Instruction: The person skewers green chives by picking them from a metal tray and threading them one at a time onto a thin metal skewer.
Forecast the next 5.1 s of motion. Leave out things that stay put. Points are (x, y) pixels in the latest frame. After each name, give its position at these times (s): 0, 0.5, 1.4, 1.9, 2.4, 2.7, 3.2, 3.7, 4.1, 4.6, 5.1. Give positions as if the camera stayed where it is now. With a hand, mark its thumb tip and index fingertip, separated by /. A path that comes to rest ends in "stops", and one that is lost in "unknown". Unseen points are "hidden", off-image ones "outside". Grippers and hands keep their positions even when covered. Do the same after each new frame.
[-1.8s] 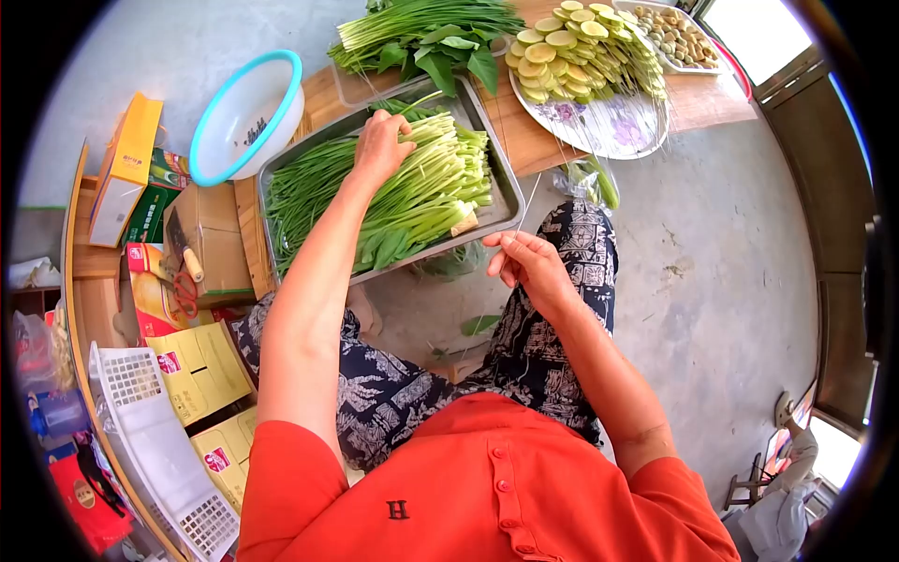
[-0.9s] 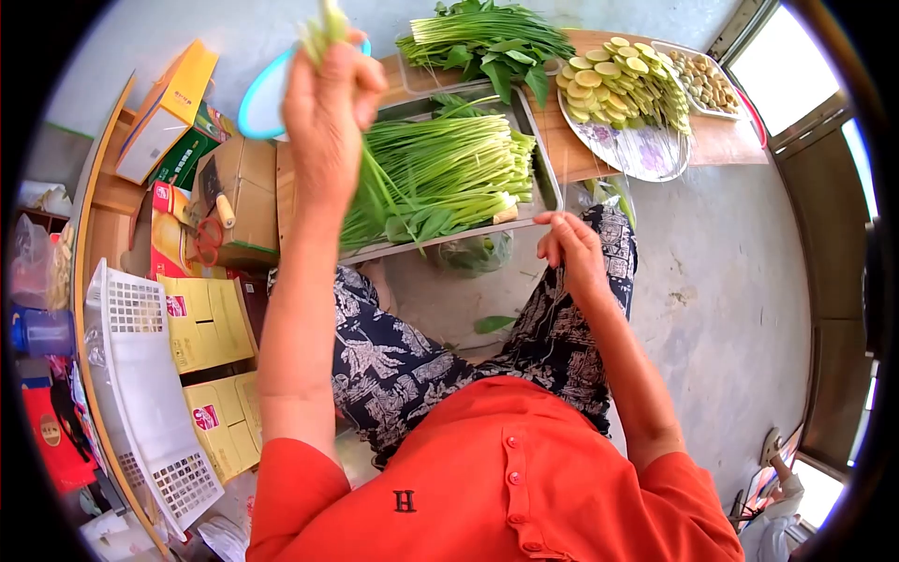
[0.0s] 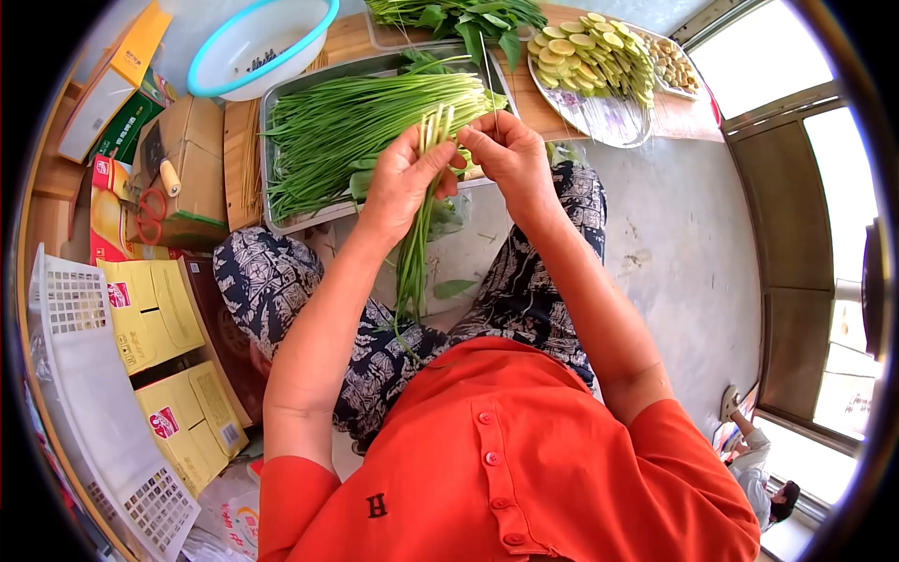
thin metal skewer: (497, 133) (521, 111) (474, 219) (481, 224) (481, 225) (481, 225) (487, 221) (509, 219) (486, 157) (487, 143) (470, 195)
bunch of green chives: (420, 214) (376, 180) (386, 183) (388, 182) (388, 183) (385, 179) (386, 182) (394, 180) (405, 195) (405, 189) (384, 191)
left hand: (447, 140)/(454, 143) (392, 115)/(388, 118) (408, 120)/(405, 118) (415, 124)/(411, 116) (415, 123)/(411, 117) (417, 126)/(412, 124) (420, 130)/(415, 127) (434, 144)/(426, 139) (452, 158)/(450, 151) (445, 148)/(445, 138) (396, 118)/(408, 116)
right hand: (462, 134)/(467, 139) (491, 127)/(499, 129) (471, 201)/(444, 188) (468, 199)/(439, 187) (468, 199)/(439, 187) (471, 197)/(439, 189) (478, 194)/(443, 193) (476, 149)/(458, 160) (447, 145)/(450, 145) (454, 134)/(458, 137) (467, 191)/(448, 196)

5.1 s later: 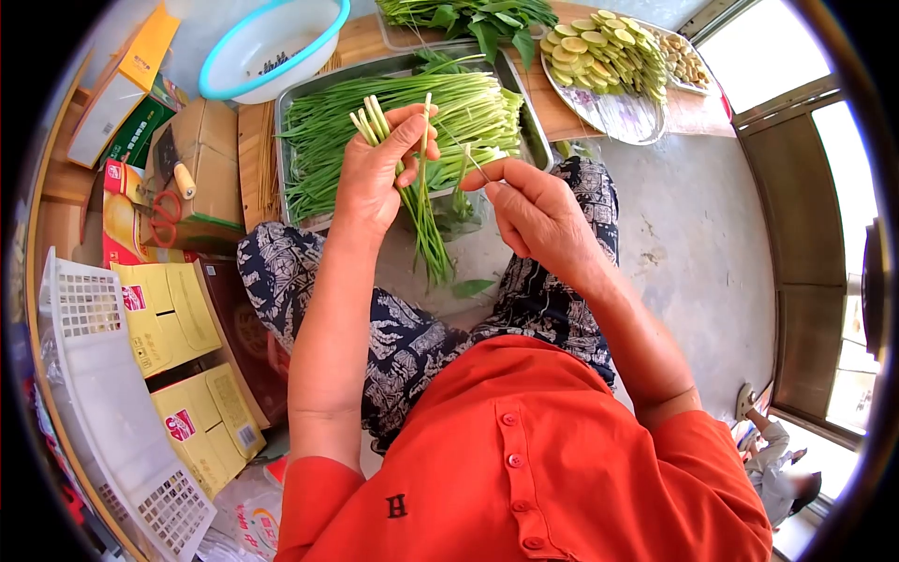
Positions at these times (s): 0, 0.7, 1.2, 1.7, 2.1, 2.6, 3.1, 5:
thin metal skewer: (497, 192) (499, 194) (500, 196) (501, 198) (502, 198) (528, 199) (518, 152) (500, 194)
left hand: (420, 116)/(431, 114) (414, 117)/(426, 111) (416, 119)/(428, 115) (417, 120)/(425, 116) (428, 134)/(436, 132) (471, 159)/(465, 154) (448, 136)/(453, 132) (411, 122)/(425, 119)
right hand: (494, 189)/(475, 194) (495, 191)/(475, 196) (496, 193)/(476, 199) (500, 196)/(478, 199) (497, 190)/(473, 196) (483, 149)/(479, 150) (487, 139)/(490, 143) (497, 191)/(476, 196)

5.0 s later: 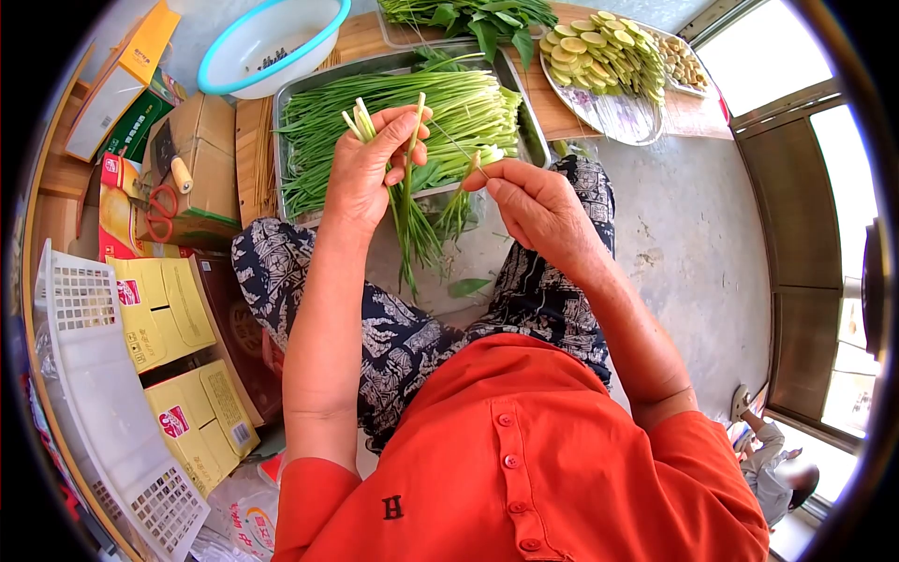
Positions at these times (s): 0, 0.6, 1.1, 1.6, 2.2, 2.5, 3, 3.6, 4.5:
thin metal skewer: (499, 190) (499, 192) (500, 181) (498, 152) (506, 143) (501, 186) (499, 189) (497, 192) (514, 200)
bunch of green chives: (402, 194) (400, 197) (417, 195) (447, 183) (447, 181) (424, 197) (431, 198) (430, 200) (457, 180)
left hand: (410, 116)/(424, 114) (411, 119)/(425, 120) (450, 142)/(447, 141) (472, 161)/(471, 162) (461, 138)/(462, 134) (412, 115)/(424, 113) (413, 114)/(425, 113) (411, 115)/(423, 113) (467, 155)/(450, 142)
right hand: (495, 186)/(474, 192) (494, 186)/(473, 193) (482, 161)/(468, 172) (467, 141)/(470, 143) (479, 134)/(481, 141) (493, 177)/(472, 186) unknown

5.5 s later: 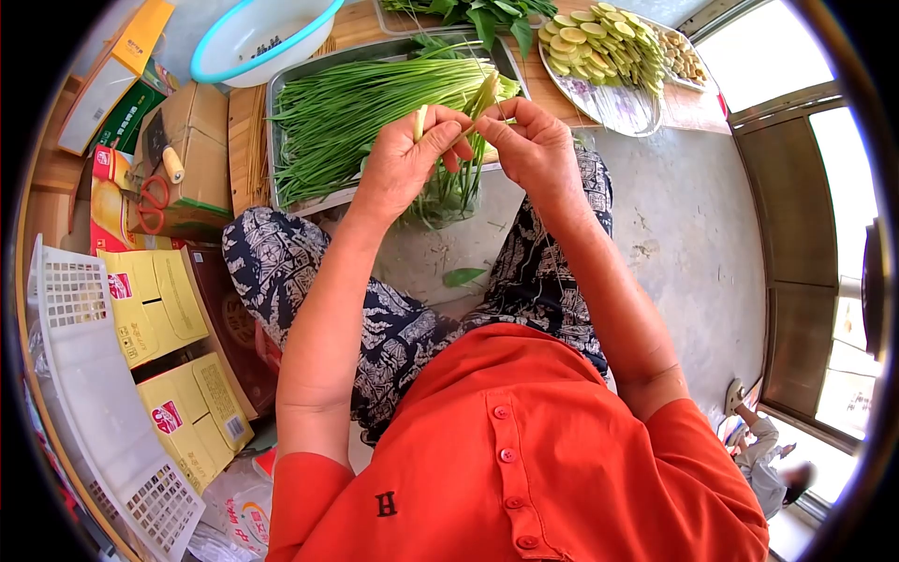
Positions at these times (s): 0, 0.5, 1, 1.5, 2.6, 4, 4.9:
thin metal skewer: (508, 133) (501, 175) (496, 179) (496, 181) (502, 148) (491, 175) (488, 175)
bunch of green chives: (458, 163) (464, 175) (456, 183) (454, 185) (462, 150) (456, 181) (450, 179)
left hand: (459, 123)/(473, 126) (411, 100)/(425, 97) unknown
right hand: (481, 122)/(482, 128) (493, 160)/(470, 168) (486, 170)/(464, 179) (484, 173)/(463, 182) (477, 136)/(473, 132) (486, 172)/(468, 176) (484, 173)/(464, 177)

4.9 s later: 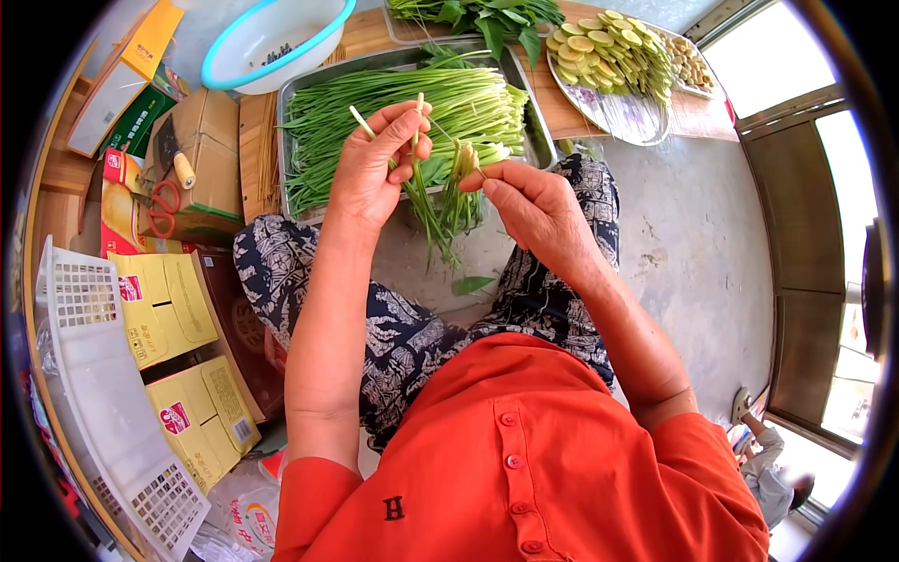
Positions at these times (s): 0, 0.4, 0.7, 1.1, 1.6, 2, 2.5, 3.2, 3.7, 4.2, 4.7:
thin metal skewer: (496, 188) (496, 191) (495, 187) (511, 202) (522, 204) (497, 189) stops
bunch of green chives: (458, 192) (457, 195) (446, 197) (462, 174) (462, 166) (463, 192) (457, 192) stops
left hand: (412, 114)/(422, 109) (411, 116)/(419, 109) (426, 129)/(434, 124) (453, 155)/(441, 140) (450, 137)/(451, 136) (407, 116)/(416, 111) (403, 115)/(414, 111) (404, 115)/(416, 112) (405, 115)/(415, 111) (404, 115)/(416, 112) (419, 121)/(429, 121)
right hand: (491, 187)/(473, 191) (491, 189)/(473, 194) (483, 180)/(465, 190) (463, 150)/(460, 146) (485, 136)/(474, 143) (491, 182)/(469, 191) stops

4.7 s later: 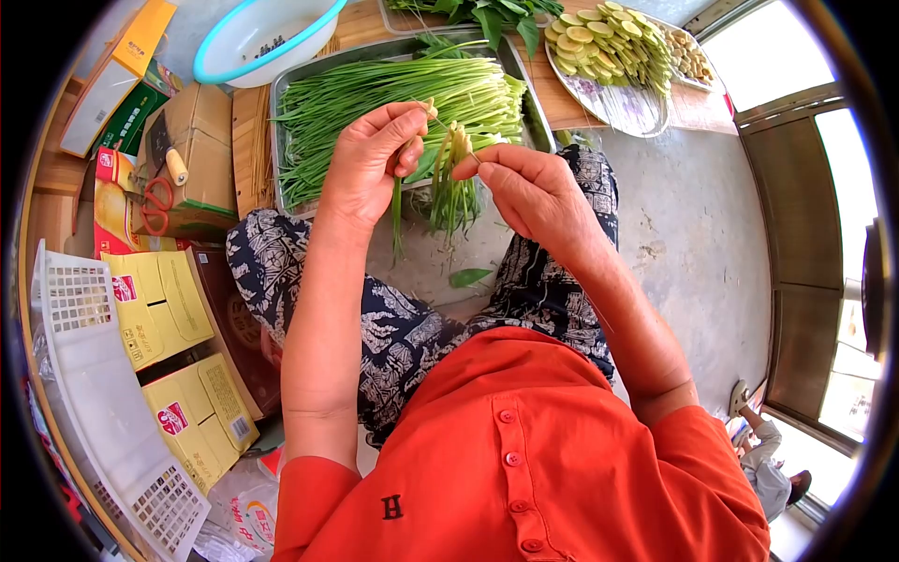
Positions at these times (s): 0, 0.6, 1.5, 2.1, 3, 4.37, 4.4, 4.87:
thin metal skewer: (496, 178) (550, 202) (601, 229) (598, 226) (593, 223) (554, 198) (555, 201) (532, 196)
bunch of green chives: (454, 180) (490, 185) (566, 176) (561, 181) (553, 189) (501, 143) (500, 147) (482, 186)
bunch of green chives: hidden hidden (405, 93) (414, 101) (349, 42) (433, 190) (430, 189) (419, 189)
left hand: (416, 112)/(426, 111) (438, 126)/(447, 127) (457, 86)/(456, 75) (472, 96)/(463, 86) outside (468, 130)/(465, 124) (460, 125)/(458, 120) (435, 106)/(441, 104)
right hand: (486, 170)/(462, 181) (536, 174)/(512, 188) (582, 181)/(565, 188) unknown

